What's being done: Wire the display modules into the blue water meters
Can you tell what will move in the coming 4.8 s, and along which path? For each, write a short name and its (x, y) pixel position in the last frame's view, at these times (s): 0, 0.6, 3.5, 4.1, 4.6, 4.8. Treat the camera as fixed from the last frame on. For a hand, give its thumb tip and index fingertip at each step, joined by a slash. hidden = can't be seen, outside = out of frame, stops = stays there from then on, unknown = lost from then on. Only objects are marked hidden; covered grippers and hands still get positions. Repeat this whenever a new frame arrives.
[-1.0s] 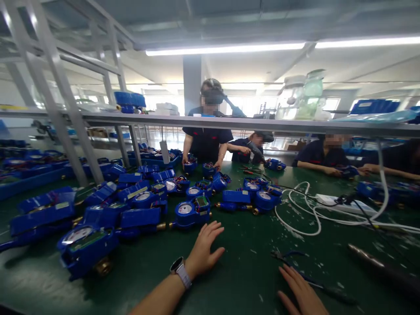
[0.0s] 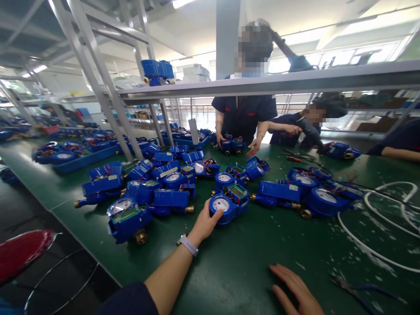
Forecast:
blue water meter with open display housing: (228, 204) (252, 232) (276, 253) (274, 256) (271, 256) (270, 256)
blue water meter with green circuit board: (129, 220) (129, 220) (159, 217) (225, 199) (240, 199) (239, 199)
left hand: (221, 209)/(215, 198) (238, 247)/(240, 216) (136, 209)/(136, 205) (217, 199)/(202, 196) (235, 210)/(222, 197) (239, 212)/(218, 192)
right hand: (275, 287)/(269, 269) (279, 272)/(292, 249) (285, 268)/(298, 253) (289, 280)/(297, 257) stops

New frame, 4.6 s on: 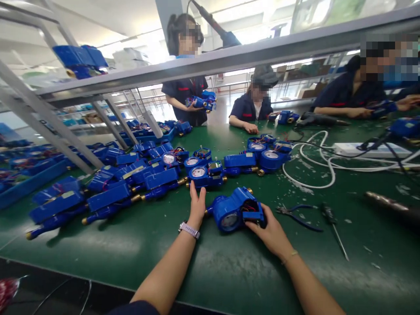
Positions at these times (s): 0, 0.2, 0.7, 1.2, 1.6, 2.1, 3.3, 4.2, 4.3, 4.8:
blue water meter with open display housing: (236, 211) (236, 211) (236, 211) (241, 210) (238, 208) (238, 208) (245, 209) (245, 209) (245, 208) (240, 205)
left hand: (203, 186)/(192, 180) (208, 187)/(188, 176) (211, 188)/(192, 178) (236, 222)/(227, 195) (228, 208)/(228, 192) (226, 208)/(224, 189) (237, 218)/(239, 203) (239, 217)/(239, 202) (238, 217)/(239, 201) (229, 206)/(224, 190)
right hand: (247, 221)/(254, 205) (246, 221)/(253, 204) (246, 220)/(254, 206) (248, 223)/(255, 207) (252, 217)/(256, 205) (257, 214)/(255, 207) (264, 207)/(262, 204) (260, 219)/(263, 197) stops

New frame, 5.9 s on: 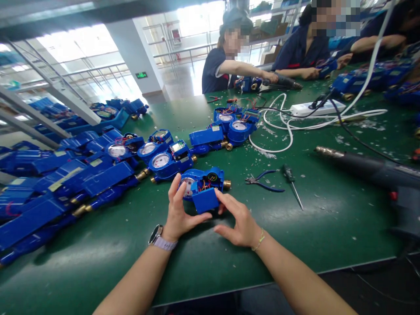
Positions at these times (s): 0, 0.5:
left hand: (211, 216)/(185, 183) (198, 208)/(192, 186)
right hand: (214, 231)/(214, 190) (216, 212)/(220, 183)

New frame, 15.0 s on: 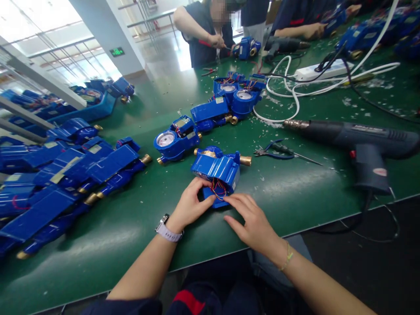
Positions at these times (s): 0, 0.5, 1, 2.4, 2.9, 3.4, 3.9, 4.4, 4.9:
left hand: (214, 195)/(213, 188) (214, 186)/(210, 190) (213, 190)/(211, 192) (210, 193)/(210, 189) (219, 216)/(205, 193) (206, 205)/(200, 185) (208, 208)/(203, 193) (210, 209)/(205, 197) (214, 214)/(208, 203)
right hand: (228, 214)/(223, 198) (224, 220)/(220, 206) (225, 217)/(221, 208) (222, 223)/(222, 205) (216, 230)/(209, 208) (223, 214)/(218, 197) (221, 206)/(217, 194) (222, 197)/(221, 198) (224, 210)/(214, 202)

